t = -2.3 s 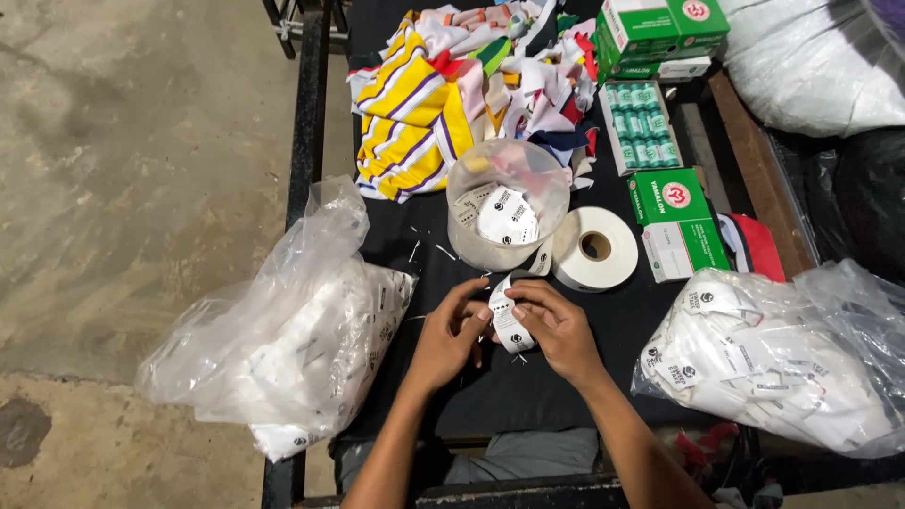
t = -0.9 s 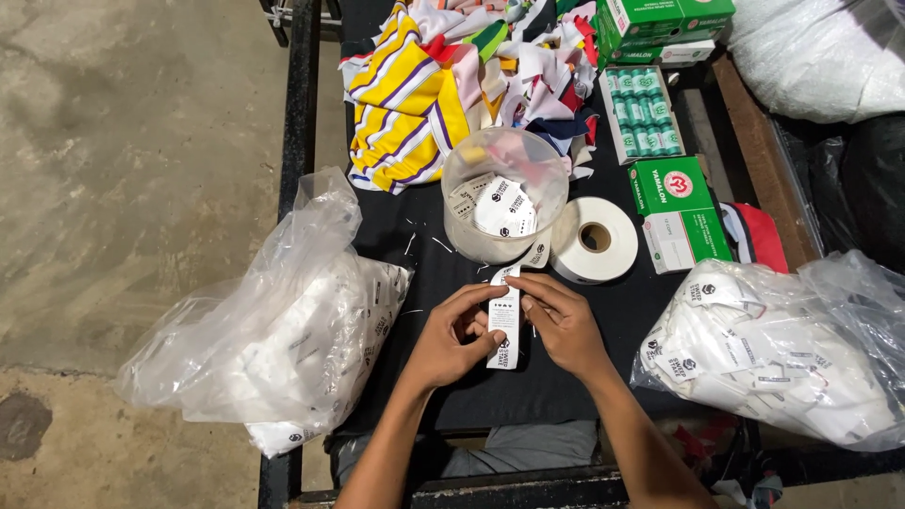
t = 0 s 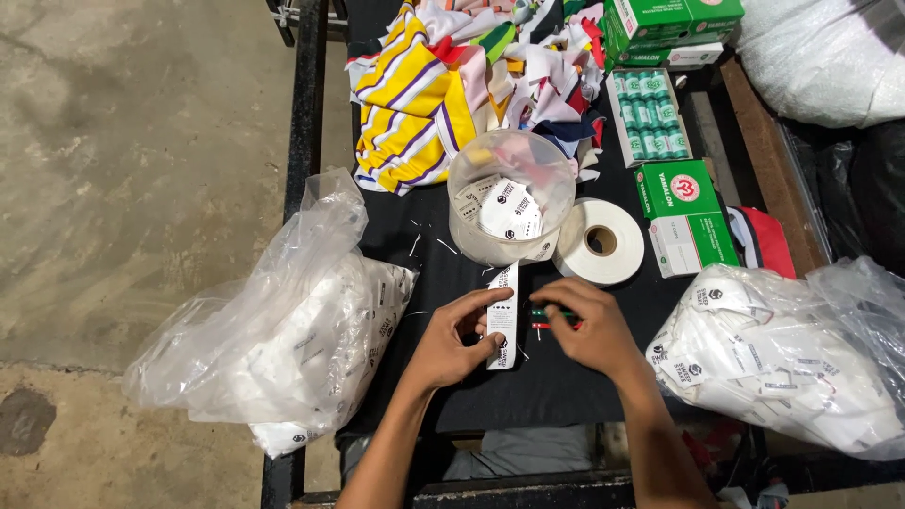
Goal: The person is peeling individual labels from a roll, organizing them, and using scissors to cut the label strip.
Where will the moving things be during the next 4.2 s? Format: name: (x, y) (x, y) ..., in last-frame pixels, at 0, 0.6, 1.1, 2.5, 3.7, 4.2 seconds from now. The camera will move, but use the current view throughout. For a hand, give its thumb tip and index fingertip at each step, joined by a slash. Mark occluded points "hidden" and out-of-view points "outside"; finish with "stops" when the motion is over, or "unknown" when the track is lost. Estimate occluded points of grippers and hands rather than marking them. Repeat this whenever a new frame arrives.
small green thread snips: (552, 314) (547, 327) (536, 315) stops
right hand: (551, 306)/(531, 299) (534, 330)/(534, 325) (529, 323)/(525, 309) (533, 320)/(517, 316) (532, 320)/(518, 323) (531, 320)/(519, 324)

